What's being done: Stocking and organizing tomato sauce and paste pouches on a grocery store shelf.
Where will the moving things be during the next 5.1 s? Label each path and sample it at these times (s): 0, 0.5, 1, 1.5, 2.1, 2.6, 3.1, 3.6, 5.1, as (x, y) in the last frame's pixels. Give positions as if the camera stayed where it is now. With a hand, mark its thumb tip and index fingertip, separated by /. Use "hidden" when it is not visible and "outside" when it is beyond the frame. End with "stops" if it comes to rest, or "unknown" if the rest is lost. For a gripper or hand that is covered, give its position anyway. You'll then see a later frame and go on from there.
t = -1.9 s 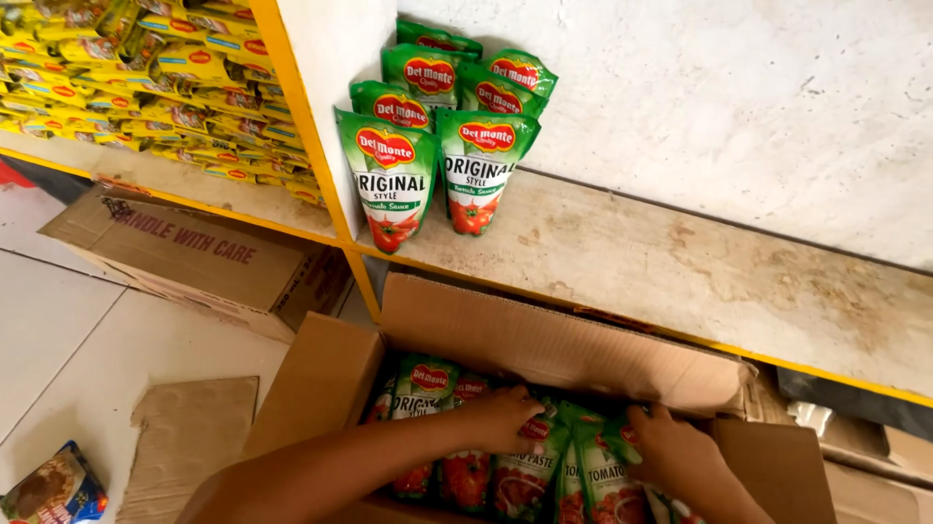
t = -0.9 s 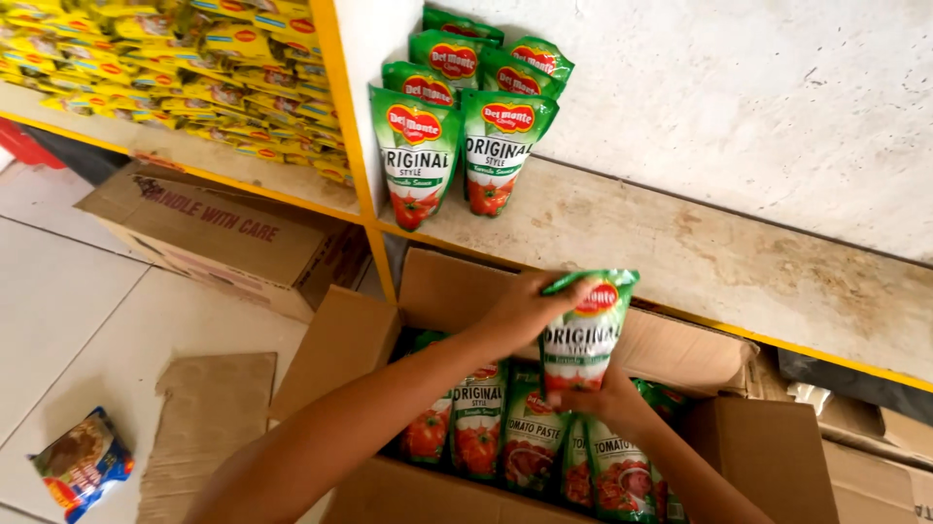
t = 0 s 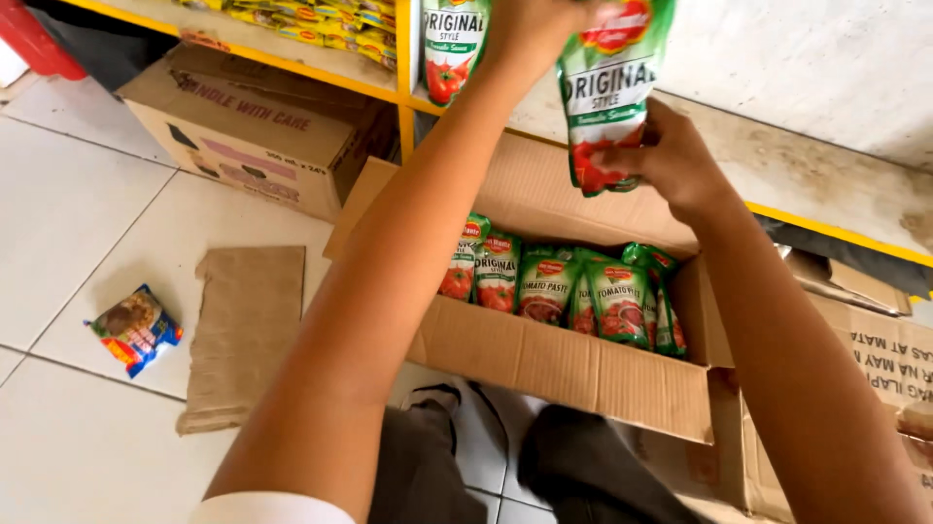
Del Monte Original Style tomato sauce pouch: (609, 90) (561, 113) (549, 77) (535, 30) outside (510, 3) stops
Del Monte Original Style tomato sauce pouch: (464, 259) (464, 259) (464, 259) (464, 259) (464, 259) (464, 259) (464, 259) (464, 259) (462, 204)
open brown cardboard box: (547, 291) (547, 291) (547, 291) (547, 291) (547, 291) (547, 291) (546, 242) (533, 247) (557, 80)
left hand: (603, 17)/(594, 0) (564, 86)/(560, 26) (528, 169)/(526, 127) (500, 113)/(489, 81) (488, 92)/(482, 71) (468, 111)/(460, 90) (417, 207)/(409, 174) (401, 232)/(388, 196) (464, 183)/(455, 167)
right hand: (597, 164)/(603, 129) (546, 183)/(548, 156) (541, 158)/(541, 143) (527, 107)/(528, 90) (510, 80)/(516, 55) (542, 107)/(556, 83) (633, 157)/(637, 160) (598, 175)/(603, 183) (620, 231)/(623, 235)

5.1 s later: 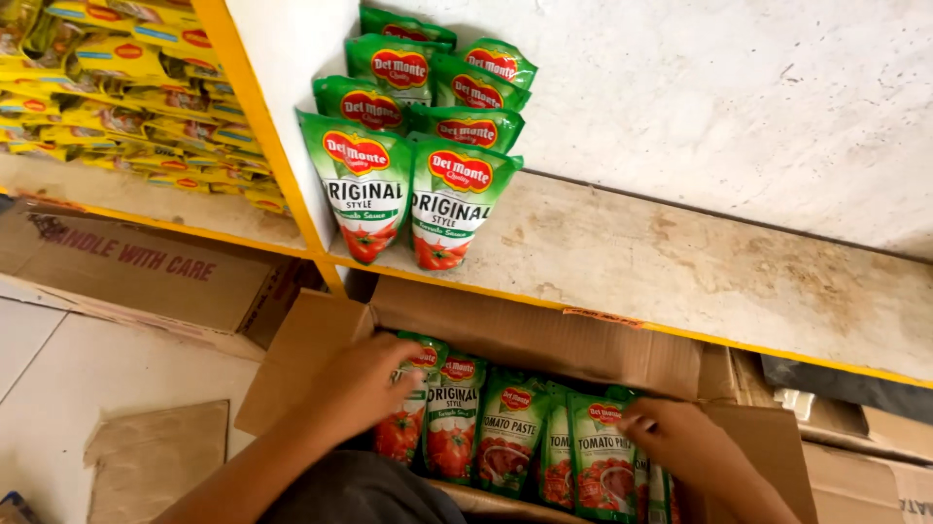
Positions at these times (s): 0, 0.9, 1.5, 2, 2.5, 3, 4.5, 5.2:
Del Monte Original Style tomato sauce pouch: (408, 400) (446, 380) (604, 294) (586, 142) (555, 101) (558, 71) stops
Del Monte Original Style tomato sauce pouch: (453, 415) (453, 415) (453, 415) (453, 415) (453, 415) (453, 415) (531, 298) (527, 348)
left hand: (411, 368)/(400, 339) (415, 407)/(415, 375) (552, 359)/(560, 314) (558, 226)/(532, 170) (552, 218)/(524, 161) (550, 272)/(546, 232) (521, 365)/(504, 299) (508, 371)/(517, 330)
right hand: (623, 420)/(626, 414) (433, 394)/(444, 355) (637, 263)/(630, 238) (569, 193)/(577, 171) (538, 160)/(560, 143) (566, 206)/(581, 196) (519, 384)/(536, 307) (510, 376)/(512, 340)

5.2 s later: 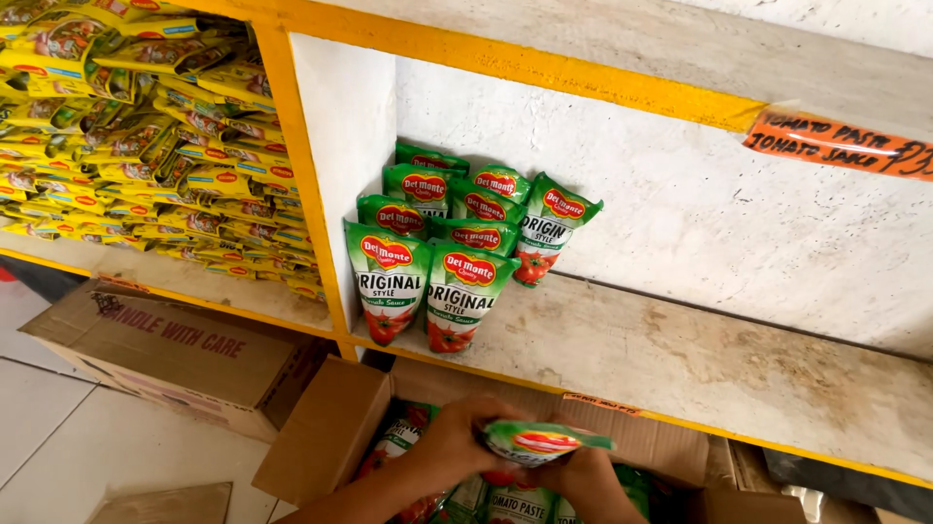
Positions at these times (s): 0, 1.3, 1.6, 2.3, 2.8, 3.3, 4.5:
Del Monte Original Style tomato sauce pouch: (536, 444) (539, 262) (539, 249) (531, 244) stops
Del Monte Original Style tomato sauce pouch: hidden hidden hidden hidden hidden (427, 468) (565, 310)
left hand: (519, 466)/(526, 424) (553, 365)/(534, 319) (555, 362)/(530, 318) (561, 359)/(525, 320) (469, 458)/(469, 456) (436, 449)/(423, 436) (560, 346)/(555, 327)
right hand: (522, 474)/(522, 436) (534, 293)/(544, 274) (566, 240)/(588, 216) (549, 214)/(559, 202) (506, 441)/(509, 441) (443, 444)/(439, 454) (575, 327)/(587, 309)

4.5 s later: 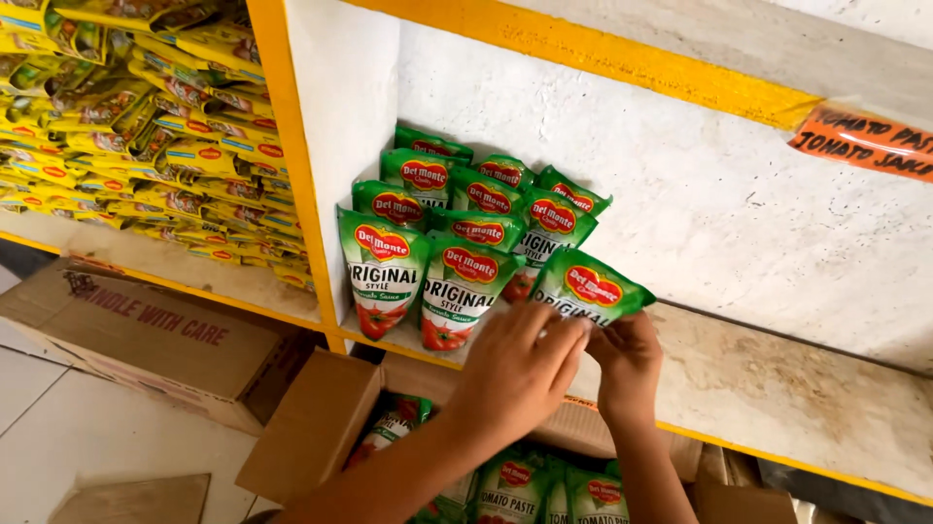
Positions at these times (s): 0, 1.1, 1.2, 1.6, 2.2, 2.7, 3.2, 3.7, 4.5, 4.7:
Del Monte Original Style tomato sauce pouch: (579, 309) (573, 262) stops
Del Monte Original Style tomato sauce pouch: hidden (421, 442) (426, 443) (418, 455) (519, 413) (550, 327) stops
Del Monte Original Style tomato sauce pouch: (385, 434) (385, 434) (385, 434) (385, 434) (385, 434) (385, 434) (385, 434) (385, 434) (382, 449) (381, 453)
Del Monte tomato paste pouch: (509, 495) (509, 495) (509, 495) (509, 495) (509, 495) (509, 495) (509, 495) (509, 495) (504, 479) (482, 492)
left hand: (576, 347)/(571, 328) (421, 440)/(411, 440) (428, 421)/(419, 423) (421, 416)/(409, 395) (507, 371)/(502, 370) (567, 264)/(558, 270) (548, 286)/(555, 261) (525, 474)/(515, 447) (449, 438)/(431, 428) (430, 429)/(424, 430)
right hand: (586, 325)/(599, 308) (423, 454)/(423, 454) (404, 451)/(407, 442) (420, 492)/(426, 455) (504, 446)/(522, 404) (517, 362)/(548, 356) (516, 376)/(544, 354) (537, 462)/(542, 445) (534, 459)/(539, 444) (528, 459)/(536, 438)

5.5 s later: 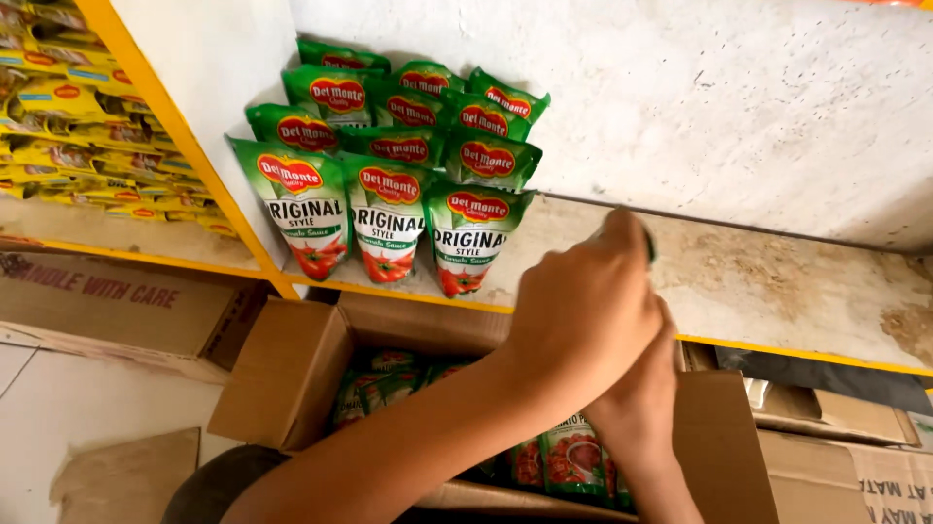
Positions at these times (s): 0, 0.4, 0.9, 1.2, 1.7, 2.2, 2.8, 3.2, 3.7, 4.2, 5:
Del Monte Original Style tomato sauce pouch: (641, 250) (658, 269) (614, 185) (562, 157) (563, 150) (550, 141) stops
Del Monte tomato paste pouch: (448, 407) (448, 407) (448, 407) (448, 407) (448, 407) (448, 407) (430, 421) (432, 413) stops
Del Monte tomato paste pouch: hidden hidden hidden hidden hidden hidden hidden hidden (424, 353) (517, 335) (464, 344)
left hand: (635, 273)/(616, 250) (698, 262)/(697, 158) (622, 128)/(627, 127) (579, 84)/(576, 91) (552, 73)/(554, 80) (496, 282)/(475, 264) (398, 355)/(387, 345) (391, 364)/(379, 350) (411, 323)/(402, 313) (518, 309)/(502, 301) (410, 323)/(433, 356)
right hand: (572, 349)/(629, 302) (580, 347)/(602, 289) (563, 244)/(585, 215) (535, 215)/(555, 201) (535, 210)/(561, 190) (550, 272)/(555, 268) (404, 382)/(410, 372) (417, 378)/(419, 367) (430, 398)/(429, 343) (513, 366)/(509, 336) (463, 420)/(476, 436)

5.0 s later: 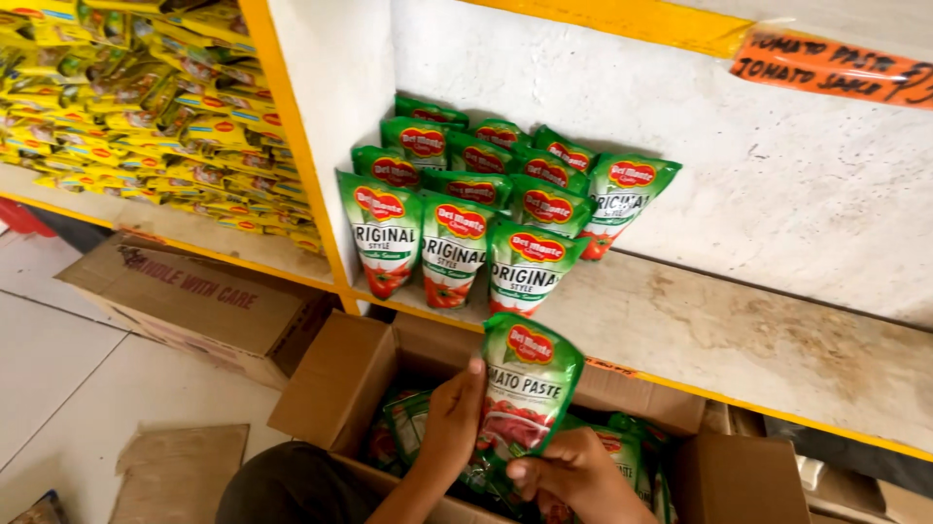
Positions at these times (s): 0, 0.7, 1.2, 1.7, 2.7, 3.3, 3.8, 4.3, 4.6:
Del Monte tomato paste pouch: (522, 390) (501, 402) (598, 424) (539, 454) (649, 381) (616, 392) (612, 404) (615, 262) (603, 250)
left hand: (474, 362)/(490, 397) (451, 411)/(457, 445) (332, 365)/(350, 405) (512, 399)/(524, 414) (524, 314)/(505, 295) (601, 428)/(597, 402) (599, 441)/(594, 415) (614, 372)/(609, 322) (621, 333)/(597, 288)
right hand: (515, 465)/(525, 484) (504, 478)/(518, 501) (624, 491)/(598, 484) (561, 506)/(552, 449) (638, 398)/(644, 370) (620, 399)/(616, 382) (653, 384)/(649, 377) (655, 248)/(647, 241) (628, 236)/(634, 221)

